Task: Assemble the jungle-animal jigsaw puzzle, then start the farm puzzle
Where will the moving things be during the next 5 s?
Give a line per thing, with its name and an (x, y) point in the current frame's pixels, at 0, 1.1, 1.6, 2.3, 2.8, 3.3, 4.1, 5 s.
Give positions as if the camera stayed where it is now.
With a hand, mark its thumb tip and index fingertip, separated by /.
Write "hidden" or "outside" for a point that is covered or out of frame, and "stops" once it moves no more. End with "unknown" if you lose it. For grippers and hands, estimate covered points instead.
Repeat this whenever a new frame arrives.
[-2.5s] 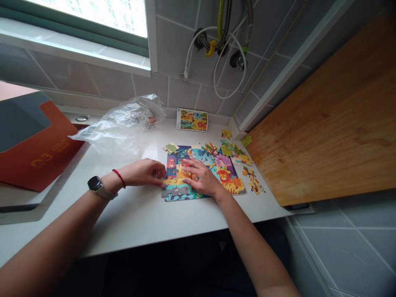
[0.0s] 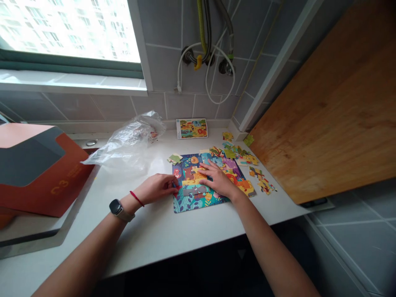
left hand: (179, 189)/(176, 189) (181, 188)/(175, 189) (181, 188)/(176, 188) (181, 183)/(176, 187) (175, 179)/(172, 194) (177, 178)/(173, 189) (180, 181)/(168, 193) (180, 181)/(169, 193)
right hand: (199, 181)/(196, 170) (199, 172)/(193, 167) (211, 166)/(202, 169) (223, 164)/(218, 167) (221, 165)/(216, 168) (211, 172)/(205, 177) (213, 168)/(207, 170) (208, 167)/(207, 184)

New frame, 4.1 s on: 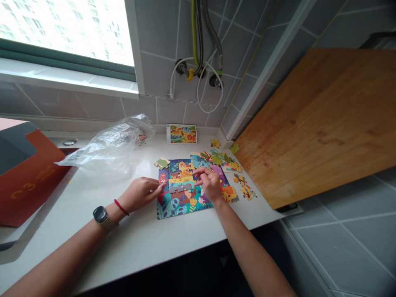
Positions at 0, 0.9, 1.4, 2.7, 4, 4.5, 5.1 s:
joined puzzle section with hippo and leopard: (181, 177) (181, 179) (180, 179) (172, 182) stops
left hand: (166, 186)/(153, 198) (166, 186)/(153, 198) (167, 186)/(167, 189) (161, 195)/(163, 183) (162, 195)/(159, 183) stops
right hand: (200, 174)/(194, 176) (194, 173)/(193, 189) (193, 172)/(191, 188) (175, 190)/(168, 181) (191, 173)/(185, 172) (188, 176)/(182, 176) (186, 178)/(180, 179)

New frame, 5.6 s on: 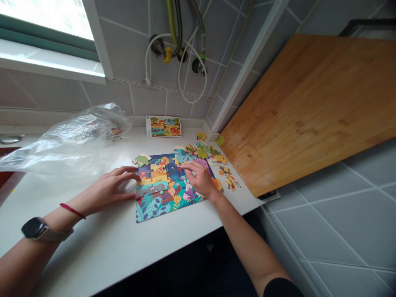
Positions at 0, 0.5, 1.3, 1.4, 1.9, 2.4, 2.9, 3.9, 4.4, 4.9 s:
green and cream treetop puzzle piece: (202, 153) (202, 152) (210, 151) (211, 154) (214, 157) (217, 160) stops
puzzle piece with brown tree branches: (191, 150) (191, 150) (191, 150) (191, 150) (192, 149) (207, 144) (209, 151) stops
left hand: (139, 196)/(140, 183) (137, 181)/(140, 175) (134, 184)/(139, 177) (134, 184)/(140, 176) (137, 184)/(142, 176) (138, 183)/(142, 177) (137, 184)/(142, 176) (140, 180)/(142, 177) (139, 177)/(141, 177) (140, 177)/(141, 176)
right hand: (186, 170)/(178, 169) (201, 158)/(201, 146) (214, 146)/(212, 146) (213, 147)/(211, 148) (190, 154)/(189, 146) (206, 146)/(208, 141) (206, 153)/(207, 146) (201, 137)/(197, 130) unknown

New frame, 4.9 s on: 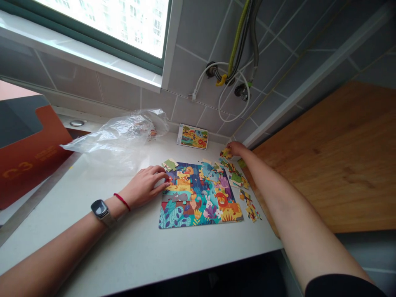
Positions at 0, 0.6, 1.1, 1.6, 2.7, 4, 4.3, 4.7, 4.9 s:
yellow puzzle piece with lime patch: (226, 153) (235, 167) (238, 172) (254, 194) (265, 217) (270, 217) (275, 230) (280, 230) (282, 231)
green and yellow bush puzzle piece: (223, 162) (223, 162) (223, 162) (223, 162) hidden (235, 190) (245, 213) (240, 212) (239, 213)
left hand: (169, 182)/(168, 180) (169, 183)/(168, 181) (170, 184)/(169, 181) (169, 186)/(168, 181) (230, 170)/(234, 163) (239, 185)/(243, 191) (250, 214)/(255, 222) (241, 215)/(249, 218) (244, 217)/(246, 218)
right hand: (228, 154)/(226, 150) (236, 169)/(234, 164) (242, 174)/(240, 170) (256, 193)/(253, 191) (268, 215)/(260, 215) (269, 217)/(260, 214) (274, 227)/(264, 227) (278, 226)/(270, 226) (280, 227)/(271, 226)

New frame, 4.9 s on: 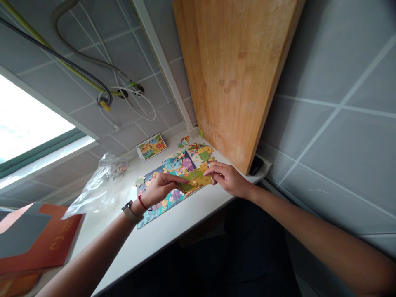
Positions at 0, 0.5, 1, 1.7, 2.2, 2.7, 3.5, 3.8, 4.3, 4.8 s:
yellow puzzle piece with lime patch: (201, 177) (203, 180) (192, 203) (164, 190) (157, 192) (156, 196) (165, 203) (166, 205) (163, 206) (165, 209)
green and yellow bush puzzle piece: (187, 182) (189, 185) (180, 207) (151, 195) (151, 194) (161, 186) (165, 193) (164, 196) (165, 198) (166, 201)
left hand: (179, 186)/(187, 184) (179, 189)/(188, 187) (177, 211)/(178, 211) (145, 190)/(149, 191) (141, 193)/(147, 189) (147, 201)/(149, 201) (162, 218)/(166, 217) (162, 217)/(167, 214) (159, 217)/(165, 216) (161, 221)/(164, 223)
right hand: (210, 173)/(204, 177) (209, 176)/(203, 180) (195, 197)/(193, 203) (166, 186)/(161, 186) (156, 200)/(147, 187) (161, 192)/(153, 180) (164, 198)/(158, 190) (164, 198)/(160, 191) (164, 202)/(160, 195) (165, 204)/(161, 199)

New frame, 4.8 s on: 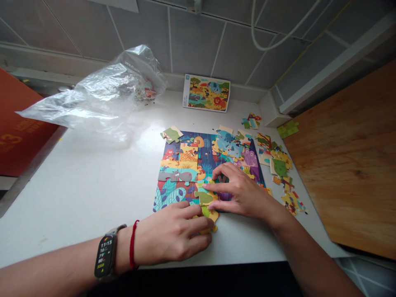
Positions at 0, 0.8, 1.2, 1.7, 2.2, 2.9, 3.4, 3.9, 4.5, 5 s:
yellow puzzle piece with lime patch: (210, 215) (211, 213) (210, 214) (208, 211) (204, 219) (226, 185) (226, 185) (227, 185) (222, 187) (222, 188)
green and yellow bush puzzle piece: (205, 195) (206, 189) (208, 187) (208, 184) (210, 185) (209, 185) (209, 184) (207, 184) (204, 186) (204, 188)
left hand: (206, 239)/(205, 239) (205, 231)/(208, 232) (203, 223)/(203, 224) (198, 195)/(202, 182) (198, 194)/(207, 188) (199, 193)/(203, 188) (198, 193)/(202, 189) (189, 185)/(199, 170) (186, 178)/(193, 163) (185, 177)/(192, 162)
right hand: (209, 205)/(204, 192) (211, 196)/(208, 181) (211, 195)/(208, 177) (209, 217)/(212, 194) (205, 230)/(206, 207) (230, 193)/(219, 177) (230, 192)/(218, 179) (220, 198)/(213, 176) (214, 195)/(208, 186) (214, 197)/(208, 189)

